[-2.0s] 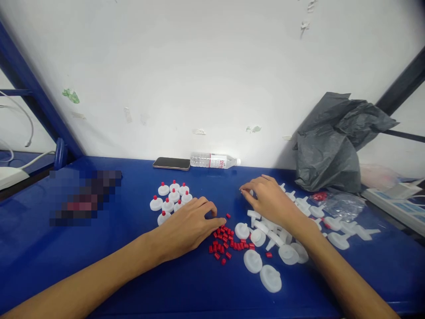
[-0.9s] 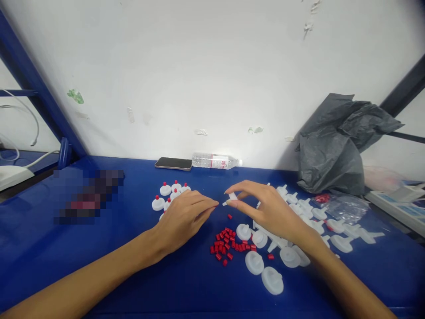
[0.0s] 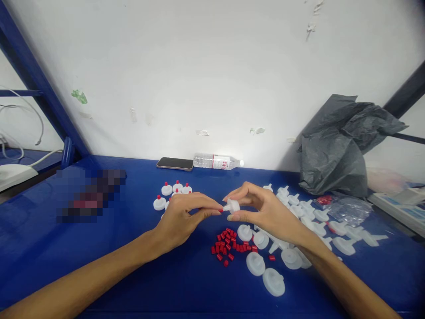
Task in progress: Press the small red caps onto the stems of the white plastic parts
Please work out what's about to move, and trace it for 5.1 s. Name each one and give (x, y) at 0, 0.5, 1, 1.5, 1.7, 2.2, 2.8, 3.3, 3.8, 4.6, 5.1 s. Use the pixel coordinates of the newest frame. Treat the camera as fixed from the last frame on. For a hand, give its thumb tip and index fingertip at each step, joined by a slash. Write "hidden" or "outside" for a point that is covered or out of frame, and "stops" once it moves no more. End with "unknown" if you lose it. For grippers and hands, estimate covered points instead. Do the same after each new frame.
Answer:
white plastic spout lid: (232, 206) (233, 211) (232, 210) (201, 211) (201, 210) stops
small red cap: (220, 211) (221, 216) (223, 206) (209, 201) (204, 200) (195, 197) stops
white plastic spout lid: (245, 232) (245, 232) (245, 232) (245, 232) (245, 231) (240, 215) (230, 218) (231, 209) stops
left hand: (219, 209)/(224, 211) (214, 208)/(225, 215) (219, 202)/(225, 206) (202, 204)/(203, 207) (208, 211)/(215, 210) (213, 224)/(219, 224) (211, 214)/(215, 207) (207, 211)/(210, 213) (215, 205)/(222, 201) (211, 207)/(227, 211) (215, 207)/(225, 211)
right hand: (230, 219)/(235, 206) (231, 226)/(238, 211) (230, 219)/(235, 207) (241, 238)/(246, 231) (241, 231)/(247, 233) (238, 214)/(239, 217) (231, 225)/(225, 212) (230, 214)/(226, 207) (226, 216)/(225, 205) (227, 218)/(218, 200) (227, 219)/(219, 202)

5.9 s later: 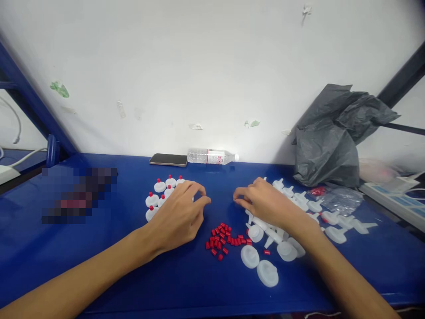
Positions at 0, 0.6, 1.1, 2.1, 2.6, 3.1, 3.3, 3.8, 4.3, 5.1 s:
white plastic spout lid: hidden hidden (229, 198) (224, 196) (225, 194) (224, 198) (225, 200) (225, 211) (215, 212) (196, 216)
small red cap: hidden hidden hidden hidden (214, 202) (214, 207) (216, 208) (215, 219) (208, 215) (198, 210)
left hand: (202, 206)/(211, 205) (217, 230)/(219, 231) (216, 232)/(219, 232) (211, 208)/(217, 204) (210, 205)/(215, 203) (214, 212)/(217, 208) (214, 212)/(217, 210) (213, 218)/(224, 215) (211, 204)/(214, 205) (203, 213)/(211, 212)
right hand: (238, 199)/(236, 201) (228, 205)/(234, 201) (229, 197)/(230, 203) (221, 201)/(233, 205) (223, 198)/(236, 201) (223, 206)/(236, 206) (223, 210)/(235, 206) (224, 225)/(215, 205) (218, 208)/(211, 205) (247, 209)/(240, 194)

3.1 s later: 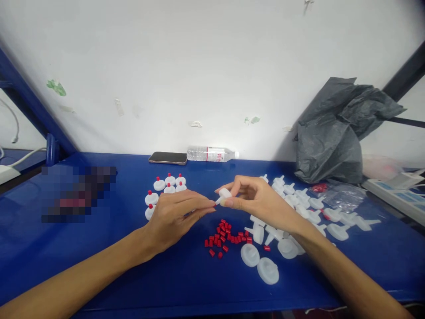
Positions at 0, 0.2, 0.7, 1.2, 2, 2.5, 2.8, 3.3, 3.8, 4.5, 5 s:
white plastic spout lid: (224, 196) (224, 197) (224, 209) (215, 210) (196, 215) hidden hidden hidden (197, 217) stops
small red cap: (214, 206) (215, 206) (215, 217) (208, 213) (198, 209) hidden hidden hidden hidden hidden hidden
white plastic spout lid: hidden hidden hidden hidden (252, 202) (240, 201) (237, 201) (227, 202) (225, 200) (223, 202) (209, 207)
left hand: (213, 210)/(216, 207) (214, 210)/(216, 208) (212, 216)/(224, 213) (210, 202)/(214, 204) (202, 211)/(210, 210) (213, 224)/(222, 231) (216, 227)/(221, 231) (210, 203)/(220, 200) (213, 204)/(219, 201) (209, 205)/(218, 207) (207, 204)/(218, 201)
right hand: (222, 204)/(236, 203) (222, 208)/(235, 204) (224, 223)/(215, 203) (217, 206)/(211, 203) (247, 207)/(241, 192) (236, 208)/(232, 192) (231, 208)/(229, 193) (224, 207)/(219, 198) (222, 209)/(215, 186) (219, 211)/(210, 198) (246, 207)/(244, 205)

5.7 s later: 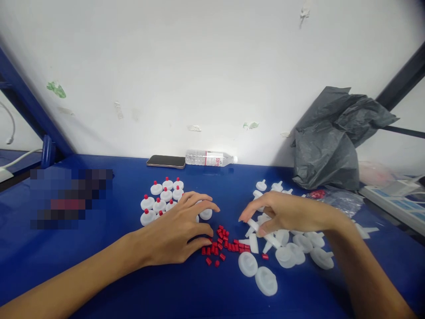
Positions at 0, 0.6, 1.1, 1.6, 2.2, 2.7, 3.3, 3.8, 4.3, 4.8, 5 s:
white plastic spout lid: (254, 226) (225, 206) (221, 208) (220, 207) (218, 210) (219, 207) (233, 204) (223, 210) stops
small red cap: hidden (208, 208) (206, 209) (209, 208) (206, 208) (208, 206) (226, 201) stops
white plastic spout lid: (252, 242) (252, 242) (252, 242) (252, 242) (252, 242) (252, 242) (252, 242) (252, 242) (248, 229) (233, 217) (231, 218)
left hand: (210, 238)/(212, 240) (207, 211)/(210, 210) (207, 210)/(207, 209) (208, 211)/(210, 210) (200, 209)/(205, 211) (206, 209)/(207, 213) (211, 231)/(224, 233) (212, 234)/(225, 236) (213, 235)/(220, 234) (208, 219)/(212, 219) (210, 218)/(216, 215)
right hand: (255, 235)/(240, 225) (226, 213)/(219, 203) (221, 215)/(215, 205) (221, 214)/(214, 203) (216, 219)/(216, 207) (221, 216)/(210, 203) (227, 204)/(226, 202) (237, 226)/(230, 215) (249, 240)/(234, 219) (235, 225)/(221, 211) (236, 228)/(219, 212)

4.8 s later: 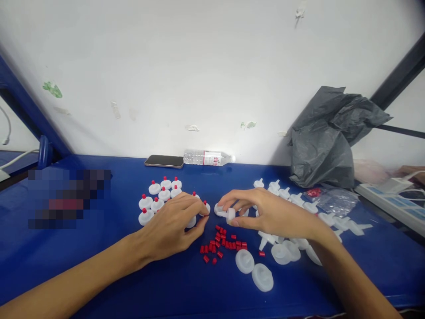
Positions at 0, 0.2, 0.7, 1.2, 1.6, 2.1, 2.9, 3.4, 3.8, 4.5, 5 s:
white plastic spout lid: (230, 215) (228, 217) (221, 215) (219, 205) (216, 206) (215, 208) (239, 185) (229, 196) stops
small red cap: hidden (208, 213) (211, 216) (206, 203) (203, 205) (217, 194) (235, 181) (232, 190) stops
white plastic spout lid: (242, 209) (242, 209) (242, 209) (242, 209) (242, 209) (242, 209) (242, 209) (242, 209) (241, 210) (223, 214) (217, 208)
left hand: (205, 218)/(210, 218) (207, 217)/(213, 213) (211, 219)/(214, 216) (201, 204)/(207, 204) (200, 205)/(201, 218) (200, 206)/(202, 223) (204, 217)/(213, 216) (211, 230)/(221, 228) (210, 228)/(213, 230) (208, 216)/(212, 216) (206, 212)/(209, 210)
right hand: (232, 223)/(218, 209) (233, 226)/(216, 211) (225, 226)/(212, 209) (220, 213)/(210, 197) (216, 213)/(205, 195) (216, 213)/(202, 194) (236, 184)/(229, 183) (232, 192)/(227, 185) (244, 214)/(240, 200) (227, 223)/(218, 211) (222, 215)/(213, 201)

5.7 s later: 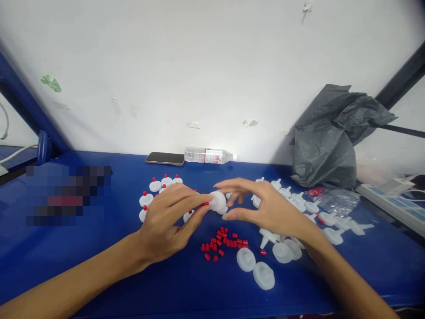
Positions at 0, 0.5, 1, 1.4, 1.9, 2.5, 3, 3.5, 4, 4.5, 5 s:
white plastic spout lid: (217, 202) (205, 222) (200, 216) stops
small red cap: (206, 204) (204, 216) hidden hidden hidden hidden hidden hidden hidden hidden (201, 211)
white plastic spout lid: hidden (263, 219) (252, 203) (243, 204) (232, 200) (230, 206) (223, 209) (221, 211) (221, 211) (243, 185) (239, 211)
small red cap: hidden hidden hidden hidden hidden hidden hidden (209, 212) (211, 212) (236, 185) (237, 203)
left hand: (204, 206)/(213, 200) (207, 217)/(209, 222) (210, 226)/(220, 229) (213, 231)/(217, 233) (210, 216)/(218, 216) (211, 214)/(213, 207) (211, 214)/(215, 208) (212, 215)/(211, 211) (212, 214)/(210, 215) (213, 245)/(214, 243) (199, 253)/(201, 248)
right hand: (223, 215)/(214, 189) (264, 226)/(247, 209) (247, 202)/(242, 196) (241, 204)/(233, 198) (234, 207)/(225, 199) (228, 220)/(233, 204) (219, 221)/(226, 208) (218, 224)/(226, 210) (216, 226)/(225, 209) (235, 188)/(234, 186) (234, 211)/(236, 212)

